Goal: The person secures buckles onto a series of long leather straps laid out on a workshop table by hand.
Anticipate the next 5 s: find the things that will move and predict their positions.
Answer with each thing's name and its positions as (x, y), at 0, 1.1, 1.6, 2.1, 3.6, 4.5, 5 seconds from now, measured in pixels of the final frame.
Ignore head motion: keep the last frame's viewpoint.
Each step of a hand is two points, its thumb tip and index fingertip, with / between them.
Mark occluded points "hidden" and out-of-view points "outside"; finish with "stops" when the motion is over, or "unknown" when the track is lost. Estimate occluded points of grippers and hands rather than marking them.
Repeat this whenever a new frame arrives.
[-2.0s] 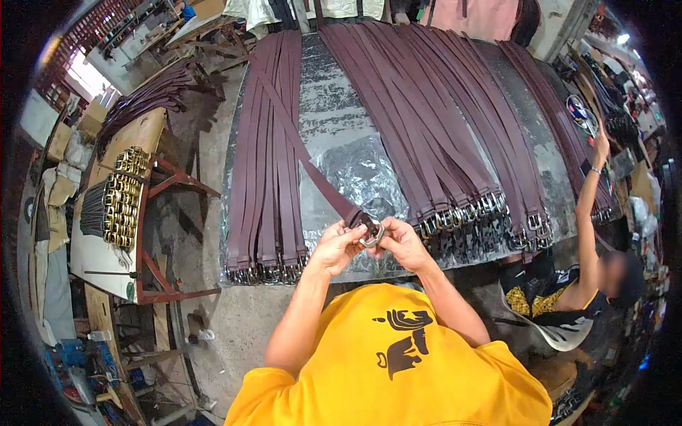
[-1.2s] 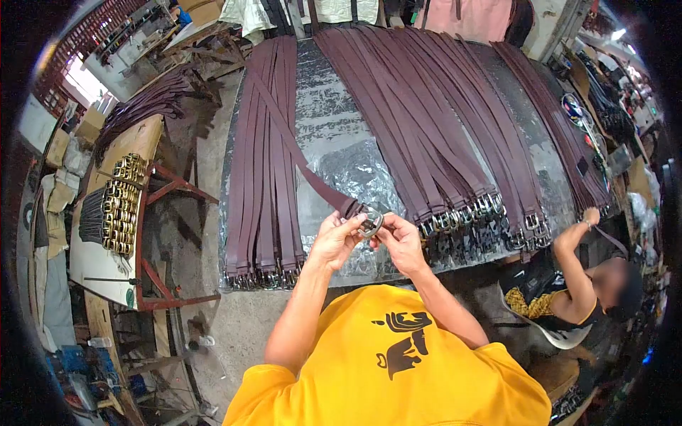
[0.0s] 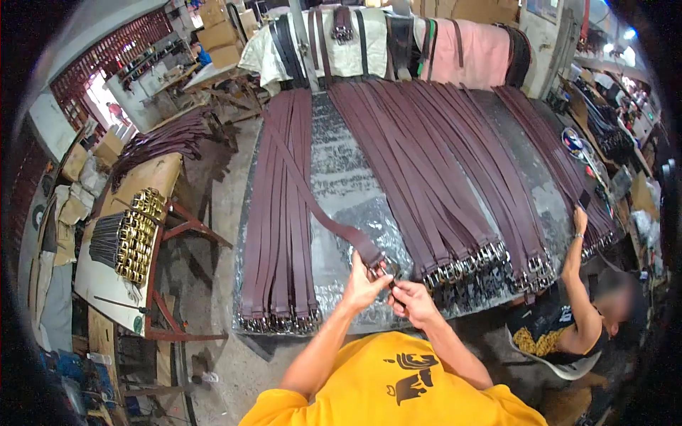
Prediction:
maroon leather belt with buckle: (307, 197) (404, 73) (459, 80) (446, 163) hidden hidden hidden
maroon leather belt with buckle: hidden hidden hidden hidden (256, 223) (310, 222) (319, 226)
left hand: (390, 277)/(375, 250) outside outside (409, 83)/(399, 95) (262, 306)/(247, 304) (340, 284)/(342, 289) (352, 294)/(354, 296)
right hand: (395, 290)/(388, 288) (504, 346)/(498, 332) (504, 278)/(503, 252) (493, 281)/(491, 266) (404, 290)/(405, 286) (396, 293)/(399, 282) (389, 281)/(390, 278)

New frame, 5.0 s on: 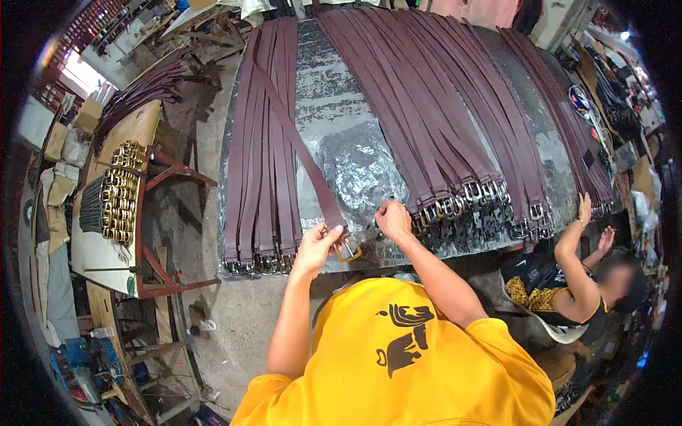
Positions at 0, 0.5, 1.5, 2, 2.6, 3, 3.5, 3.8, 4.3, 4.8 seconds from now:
maroon leather belt with buckle: (302, 151) (296, 146) (297, 139) (296, 135) (297, 132) (301, 131) (333, 125) (364, 76) (407, 8) (426, 56)
small black hang tag: (378, 222) (375, 216) (379, 223) (379, 223) (390, 231) (397, 238) hidden hidden hidden hidden
left hand: (341, 228)/(342, 231) (338, 225)/(338, 220) (359, 204)/(356, 202) (363, 194)/(355, 182) (382, 206)/(360, 166) (378, 196)/(369, 173) (316, 102)/(337, 102) outside outside outside
right hand: (381, 213)/(383, 210) (381, 213)/(378, 209) (373, 218)/(368, 215) (380, 216)/(380, 219) (390, 226)/(385, 233) (395, 228)/(389, 236) (434, 245)/(425, 230) (508, 313)/(499, 303) (505, 226)/(498, 206) (487, 169)/(482, 159)

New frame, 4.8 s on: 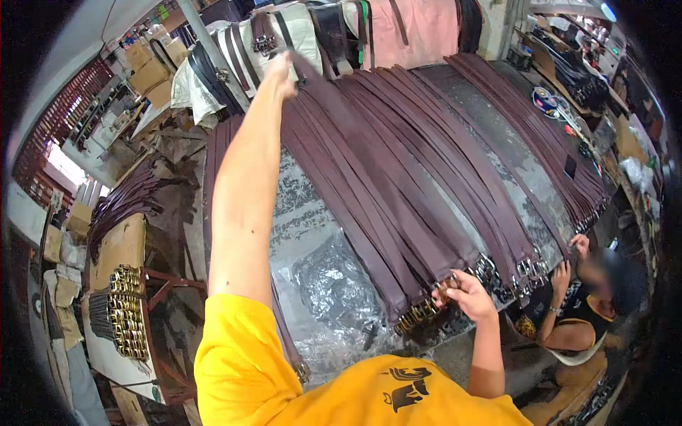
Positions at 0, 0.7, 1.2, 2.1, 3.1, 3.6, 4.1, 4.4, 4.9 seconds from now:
maroon leather belt with buckle: hidden hidden (220, 303) (264, 292) (262, 296) (262, 303) (261, 294) (267, 281) (267, 303)
small black hang tag: hidden hidden (364, 347) (348, 349) (340, 366) (353, 373) (362, 371) hidden hidden
left hand: (290, 53)/(299, 59) (264, 346)/(260, 337) (256, 379)/(242, 377) (307, 358)/(308, 357) (318, 353)/(312, 346) (343, 363)/(315, 338) (348, 355)/(319, 327) (328, 351)/(349, 340) (154, 152)/(175, 134)
right hand: (449, 291)/(443, 280) (444, 313)/(445, 297) (379, 347)/(378, 337) (358, 353)/(357, 350) (338, 364)/(336, 362) (352, 367)/(345, 369) (357, 367)/(352, 369) (359, 365)/(352, 360) outside

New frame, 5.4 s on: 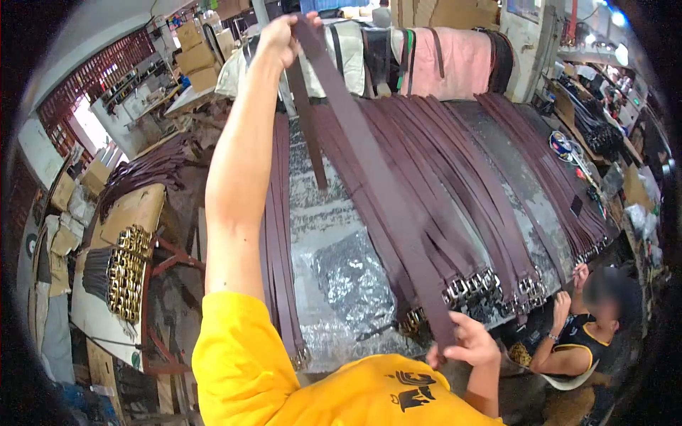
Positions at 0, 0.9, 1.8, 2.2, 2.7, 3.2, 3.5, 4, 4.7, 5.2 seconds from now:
maroon leather belt with buckle: (357, 133) (380, 207) (379, 233) hidden hidden hidden hidden hidden hidden hidden
maroon leather belt with buckle: hidden hidden hidden hidden (258, 274) (289, 277) (296, 272) (295, 272) (293, 271) (295, 264)
small black hang tag: (374, 334) (374, 334) (374, 334) (374, 334) (374, 334) (369, 348) (362, 339) (360, 339) (359, 340) (356, 347)
left hand: (294, 18)/(312, 18) (378, 206)/(369, 206) (341, 324)/(339, 313) (274, 352)/(257, 345) (274, 343)/(254, 332) (324, 336)/(324, 340) (331, 337)/(330, 341) (335, 332)/(336, 332) (340, 327)/(341, 328) (337, 320)/(338, 314)
right hand: (448, 352)/(443, 314) (452, 348)/(449, 332) (419, 306)/(429, 292) (403, 306)/(406, 301) (381, 339)/(382, 334) (369, 349)/(365, 346) (359, 343)/(356, 339) (351, 343)/(347, 341) stops

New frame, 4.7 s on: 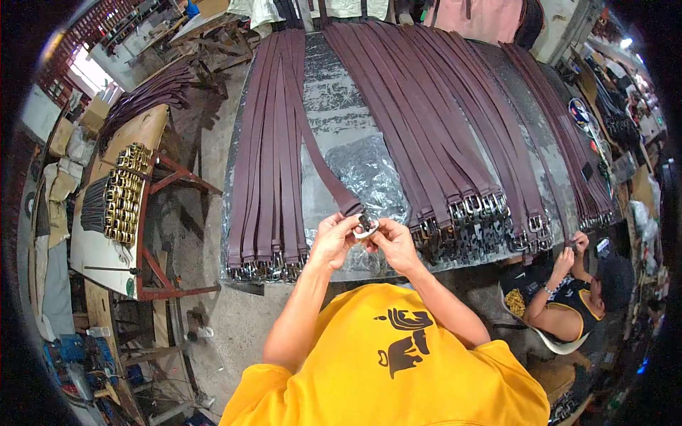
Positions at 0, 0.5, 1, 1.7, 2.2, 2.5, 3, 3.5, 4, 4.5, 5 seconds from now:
maroon leather belt with buckle: (311, 147) (314, 141) (311, 135) (321, 130) (359, 128) (410, 57) (407, 0) (417, 111) hidden hidden hidden
small black hang tag: (372, 240) (366, 249) (373, 244) (382, 254) hidden hidden hidden hidden hidden hidden hidden
small black hang tag: hidden hidden hidden hidden hidden hidden hidden hidden hidden (385, 223) (391, 243)
left hand: (356, 214)/(357, 217) (354, 205)/(355, 200) (378, 217)/(355, 190) (361, 204)/(365, 201) (314, 86)/(333, 83) outside outside (389, 15)/(372, 22) (295, 197)/(287, 192) (302, 263)/(282, 249) (300, 252)/(284, 245)
right hand: (370, 232)/(366, 231) (367, 239)/(364, 237) (385, 222)/(371, 233) (384, 240)/(378, 238) (457, 288)/(452, 281) (499, 325)/(495, 315) (468, 218)/(462, 209) (466, 213)/(468, 202) (464, 218)/(466, 207) (384, 241)/(389, 233) (404, 245)/(408, 243)

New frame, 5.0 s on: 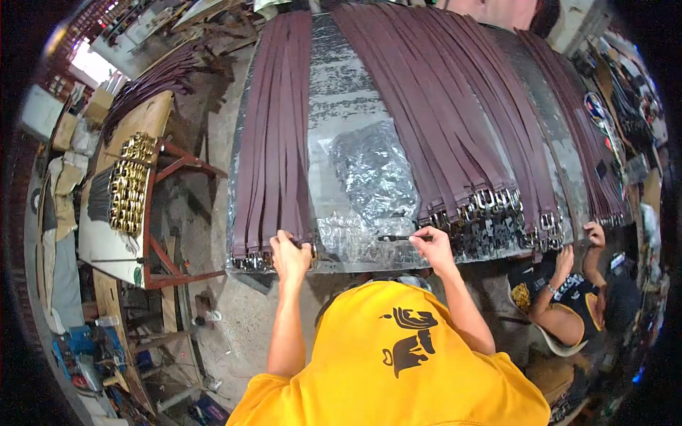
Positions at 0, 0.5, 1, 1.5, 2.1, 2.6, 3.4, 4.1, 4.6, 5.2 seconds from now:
maroon leather belt with buckle: (288, 149) (311, 134) (301, 131) (291, 125) (287, 124) (301, 121) (368, 115) (421, 61) (467, 10) (442, 59)
small black hang tag: (400, 237) (392, 275) (347, 227) (335, 224) (350, 241) (373, 238) hidden hidden hidden hidden
left hand: (305, 245)/(288, 237) (349, 226)/(339, 204) (323, 209)/(319, 192) (317, 206)/(312, 189) (343, 217)/(320, 175) (351, 216)/(345, 189) (389, 132)/(377, 145) outside unknown
right hand: (413, 240)/(417, 238) (389, 264)/(385, 259) (350, 229)/(344, 225) (333, 219)/(329, 217) (344, 226)/(338, 232) (368, 227)/(363, 220) (500, 321)/(496, 305) (559, 353)/(552, 342) (547, 276)/(541, 254) (505, 193)/(503, 178)

